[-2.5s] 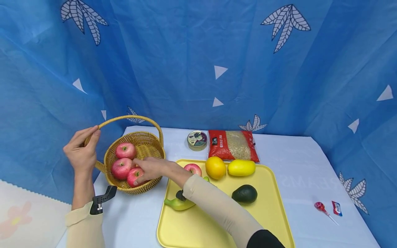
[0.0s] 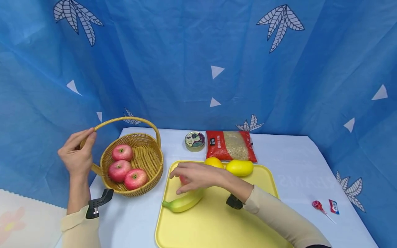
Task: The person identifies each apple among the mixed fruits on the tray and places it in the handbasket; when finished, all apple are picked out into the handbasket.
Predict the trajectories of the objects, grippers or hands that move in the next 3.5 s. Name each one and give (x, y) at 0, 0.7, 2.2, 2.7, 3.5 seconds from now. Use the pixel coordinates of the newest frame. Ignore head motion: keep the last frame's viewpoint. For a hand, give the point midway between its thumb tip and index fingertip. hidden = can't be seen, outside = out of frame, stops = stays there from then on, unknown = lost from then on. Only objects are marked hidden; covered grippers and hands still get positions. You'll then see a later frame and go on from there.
right hand: (172, 189) (181, 185) (183, 176) (182, 178) (181, 181)

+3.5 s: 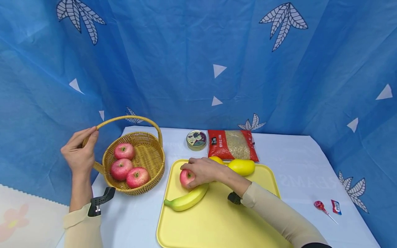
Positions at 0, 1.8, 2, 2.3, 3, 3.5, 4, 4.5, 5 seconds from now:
red apple: (188, 178) (179, 174) (178, 174) (175, 172) (170, 171) (165, 169) (162, 168) (155, 166) (151, 166)
right hand: (182, 180) (173, 178) (172, 176) (169, 175) (164, 175) (159, 172) (155, 171) (149, 168) (145, 168)

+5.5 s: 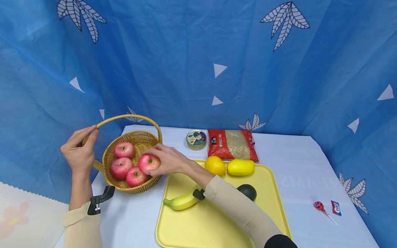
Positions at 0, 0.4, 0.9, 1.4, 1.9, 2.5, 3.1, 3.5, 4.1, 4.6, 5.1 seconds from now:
red apple: (149, 164) (147, 162) (145, 161) (143, 157) stops
right hand: (142, 165) (140, 163) (137, 161) (136, 157) (135, 156) (135, 157) (136, 156) (136, 155) (138, 154) (142, 150) (163, 155)

